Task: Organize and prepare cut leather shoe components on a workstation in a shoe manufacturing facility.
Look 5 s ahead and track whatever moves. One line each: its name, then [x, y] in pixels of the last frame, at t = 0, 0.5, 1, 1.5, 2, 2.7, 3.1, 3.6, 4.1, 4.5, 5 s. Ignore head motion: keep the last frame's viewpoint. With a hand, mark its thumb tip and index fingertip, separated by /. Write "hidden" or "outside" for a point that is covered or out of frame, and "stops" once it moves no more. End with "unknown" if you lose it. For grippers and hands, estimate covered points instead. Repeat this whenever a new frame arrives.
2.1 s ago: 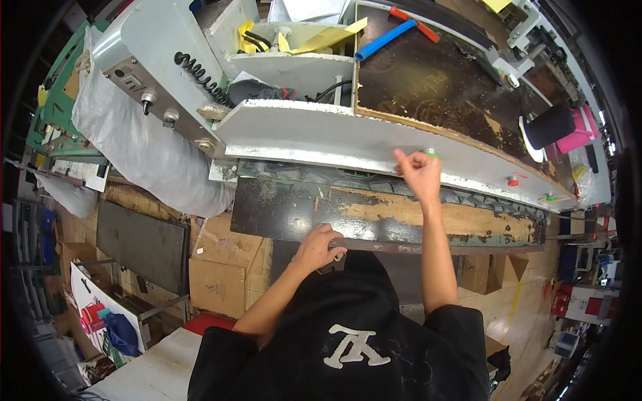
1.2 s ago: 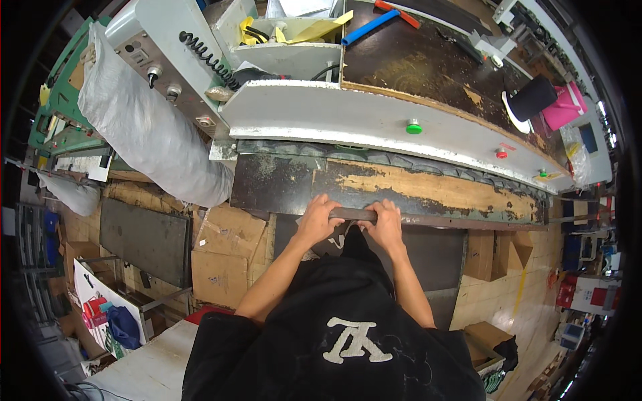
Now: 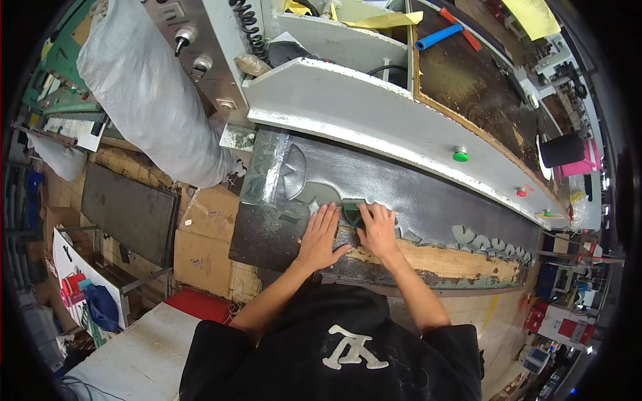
green metal cutting die: [354, 214] [391, 256] [428, 217] [434, 223] [430, 221] [433, 217] [458, 199] [458, 199] [458, 199] [458, 199] [444, 216]
worn sliding cutting board: [406, 251] [406, 251] [406, 251] [406, 251] [406, 251] [406, 251] [415, 234] [425, 210] [428, 209] [425, 221] [423, 259]
notched grey leather piece: hidden [383, 254] [383, 206] stops
left hand: [349, 246]/[336, 209] [375, 243]/[372, 241] [387, 236]/[385, 208] [387, 225]/[383, 209] [389, 226]/[383, 213] [389, 226]/[383, 213] [411, 195]/[402, 181] [407, 201]/[394, 203] [380, 243]/[378, 228] [378, 261]/[372, 247] [391, 242]/[380, 196]
right hand: [359, 229]/[361, 204] [369, 260]/[371, 246] [402, 237]/[413, 222] [408, 232]/[422, 216] [408, 233]/[425, 217] [409, 232]/[426, 216] [406, 253]/[415, 240] [402, 251]/[411, 237] [400, 247]/[410, 235] [400, 263]/[405, 249] [397, 232]/[407, 214]

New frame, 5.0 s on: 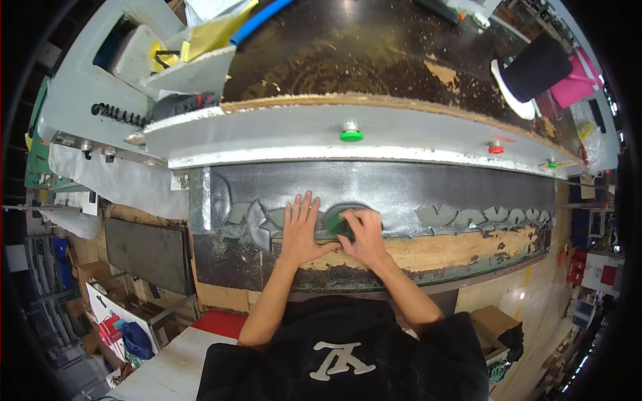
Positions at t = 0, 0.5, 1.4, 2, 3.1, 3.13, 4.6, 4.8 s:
green metal cutting die: [343, 221] [404, 263] [405, 220] [404, 223] stops
notched grey leather piece: hidden [389, 256] [314, 232] stops
left hand: [340, 245]/[315, 199] [384, 273]/[382, 246] [380, 221]/[375, 189] [378, 226]/[372, 199] [377, 229]/[371, 203] stops
right hand: [340, 234]/[344, 213] [402, 250]/[396, 249] [399, 227]/[410, 217] [400, 236]/[422, 223] stops

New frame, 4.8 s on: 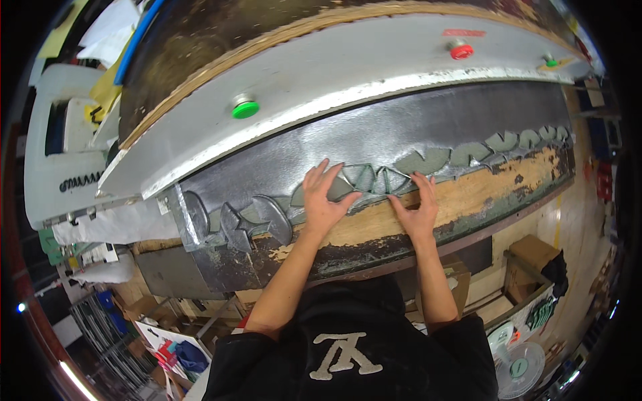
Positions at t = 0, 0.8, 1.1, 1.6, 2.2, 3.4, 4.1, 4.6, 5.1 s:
green metal cutting die: [375, 179] [376, 180] [376, 165] stops
worn sliding cutting board: [401, 211] [401, 211] [403, 211] [396, 202] [396, 193] [379, 146] [359, 138] [349, 131] [379, 191]
left hand: [360, 195]/[341, 165] [361, 195]/[339, 162] [293, 160]/[273, 147] [261, 167]/[247, 170] [322, 249]/[311, 239] [240, 134]/[187, 96] [101, 186]/[84, 187] [77, 211]/[80, 220] [104, 221]/[104, 227]
right hand: [393, 196]/[411, 175] [395, 197]/[414, 174] [372, 248]/[382, 227] [352, 263]/[354, 248] [346, 255]/[348, 242] [338, 218]/[341, 199] [338, 203]/[343, 181] [332, 193]/[336, 173] [352, 261]/[359, 246]

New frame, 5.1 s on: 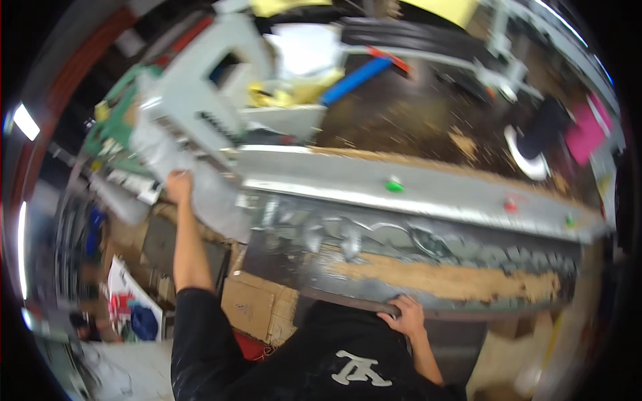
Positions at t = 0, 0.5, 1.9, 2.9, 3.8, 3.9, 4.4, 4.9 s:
green metal cutting die: [429, 244] [415, 264] [421, 261] [419, 259] [413, 260] [412, 257] [457, 268] [441, 287]
hammer with blue handle and orange head: [359, 78] [359, 78] [359, 78] [357, 62] [386, 130] [405, 127] [399, 143] [399, 143]
worn sliding cutting board: [416, 276] [425, 294] stops
left hand: [188, 170]/[183, 174] [404, 284]/[399, 249] [416, 272]/[418, 248] [344, 77]/[334, 82] [366, 171]/[350, 172] [389, 152]/[380, 138] [411, 277]/[409, 261] [350, 263]/[355, 267]
right hand: [380, 314]/[390, 305] [414, 279]/[424, 257] [416, 273]/[436, 258] [422, 275]/[434, 271] [404, 268]/[412, 252] [401, 265]/[406, 251] [462, 258]/[454, 258] [441, 284]/[430, 285]

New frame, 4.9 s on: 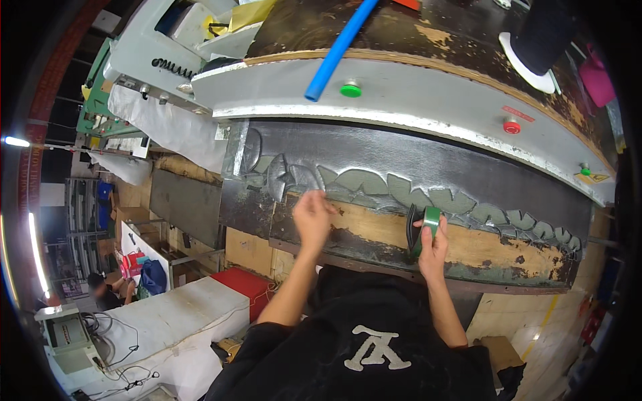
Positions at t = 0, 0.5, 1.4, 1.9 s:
green metal cutting die: [423, 229] [381, 235] [382, 247] [382, 247]
notched grey leather piece: [278, 175] [278, 175] [278, 175] [303, 180]
notched grey leather piece: [307, 180] [293, 183] [332, 223] [338, 219]
left hand: [320, 191]/[327, 196] [271, 173]/[275, 169] [316, 203]/[314, 184] [301, 192]/[293, 181]
right hand: [424, 225]/[413, 224] [374, 242]/[377, 235] [348, 201]/[345, 189] [336, 206]/[339, 194]

